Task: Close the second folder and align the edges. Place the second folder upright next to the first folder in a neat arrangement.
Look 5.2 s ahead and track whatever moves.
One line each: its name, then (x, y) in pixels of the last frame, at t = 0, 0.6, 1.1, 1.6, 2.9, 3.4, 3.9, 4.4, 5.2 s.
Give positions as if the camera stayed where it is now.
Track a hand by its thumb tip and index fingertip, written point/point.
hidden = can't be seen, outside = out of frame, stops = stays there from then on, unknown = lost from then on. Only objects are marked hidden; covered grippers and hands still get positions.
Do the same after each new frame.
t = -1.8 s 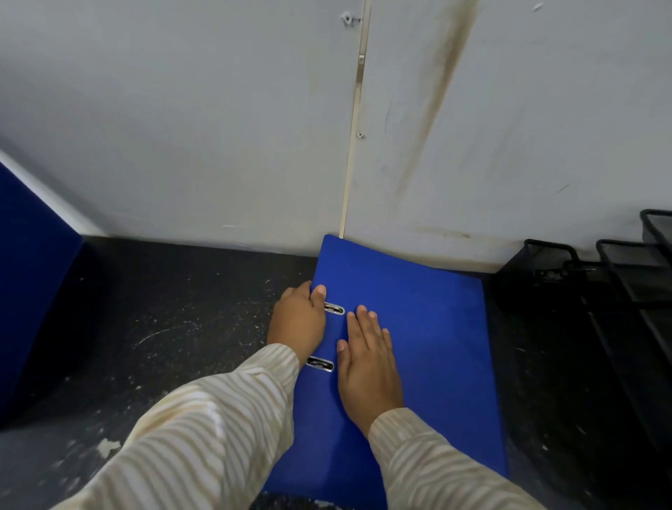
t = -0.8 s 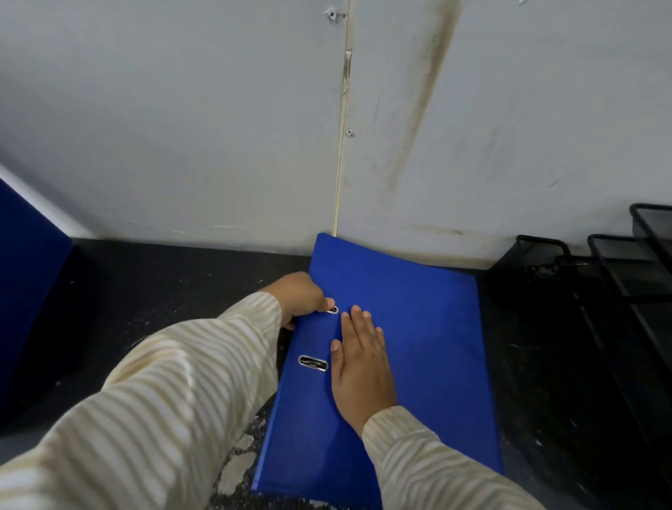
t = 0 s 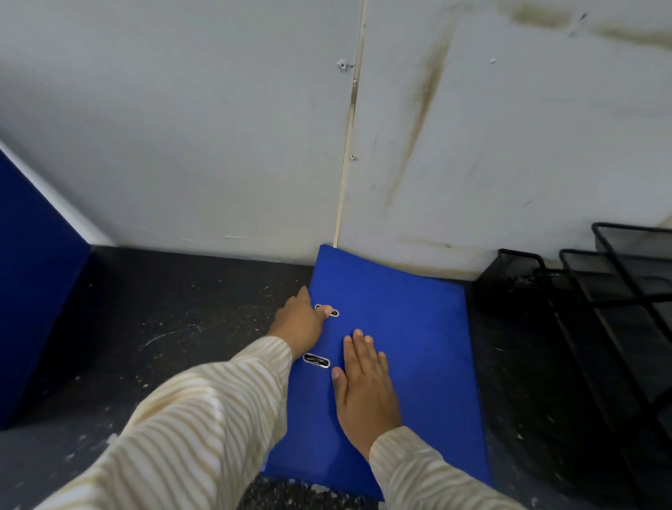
blue binder with white spine label: (383, 363) (385, 363) (385, 361) (384, 360) (386, 363) (386, 362) (382, 363) (389, 369) (404, 330)
left hand: (327, 303)/(311, 294) (325, 352)/(314, 326) (325, 357)/(319, 291) (332, 349)/(326, 292) (333, 349)/(309, 335) (335, 349)/(299, 341) (332, 338)/(315, 346) (335, 344)/(338, 352) (406, 446)/(359, 364)
right hand: (337, 363)/(348, 329) (340, 372)/(352, 337) (340, 369)/(352, 335) (338, 362)/(351, 328) (340, 366)/(356, 332) (343, 373)/(361, 342) (337, 375)/(360, 346) (335, 377)/(369, 345) (344, 408)/(419, 295)

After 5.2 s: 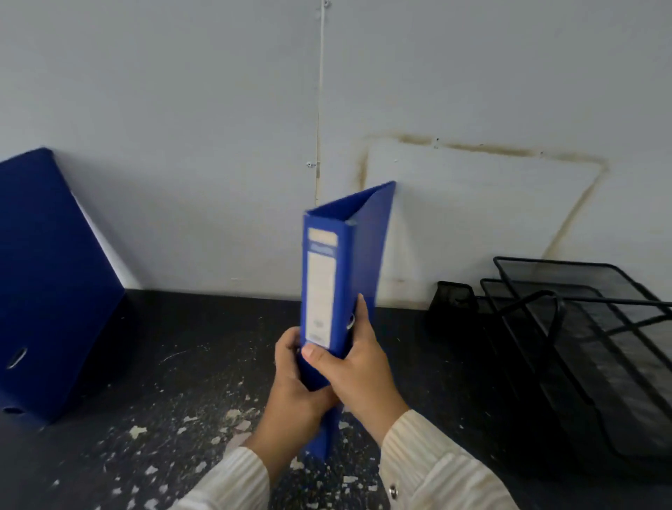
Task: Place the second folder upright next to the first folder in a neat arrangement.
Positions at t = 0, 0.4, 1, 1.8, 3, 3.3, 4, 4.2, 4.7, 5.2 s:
blue binder with white spine label: (341, 310) (360, 330) (362, 328) (328, 327) (24, 303) outside outside outside outside outside
blue binder with plain spine: (44, 284) (44, 284) (44, 284) (44, 284) (44, 284) (44, 284) (58, 305) stops
left hand: (346, 388)/(314, 333) (349, 397)/(338, 326) (364, 382)/(343, 307) (336, 376)/(312, 293) (37, 337)/(10, 267) outside outside outside outside outside
right hand: (301, 348)/(353, 292) (335, 387)/(346, 328) (354, 384)/(353, 319) (318, 376)/(318, 322) (7, 326)/(35, 254) outside outside outside outside outside

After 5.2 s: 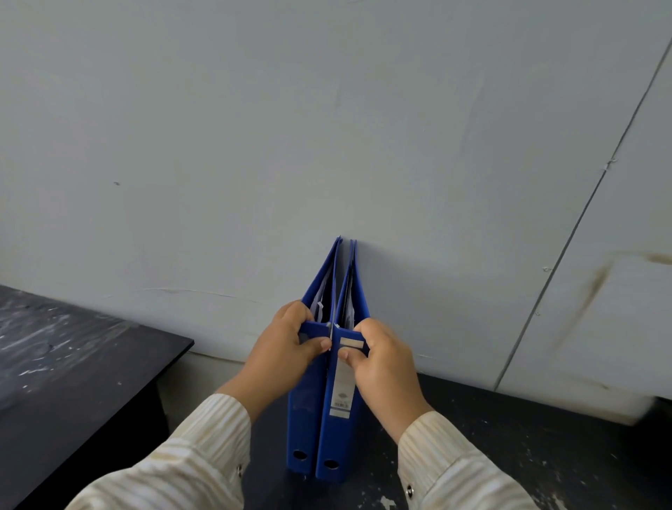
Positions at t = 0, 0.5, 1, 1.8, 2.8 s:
left hand: (325, 336)/(311, 331) (326, 335)/(309, 329) (328, 338)/(308, 331) (319, 374)/(302, 324) (316, 379)/(306, 326)
right hand: (340, 344)/(351, 344) (338, 342)/(350, 344) (337, 343)/(349, 343) (338, 373)/(367, 317) (338, 388)/(346, 340)

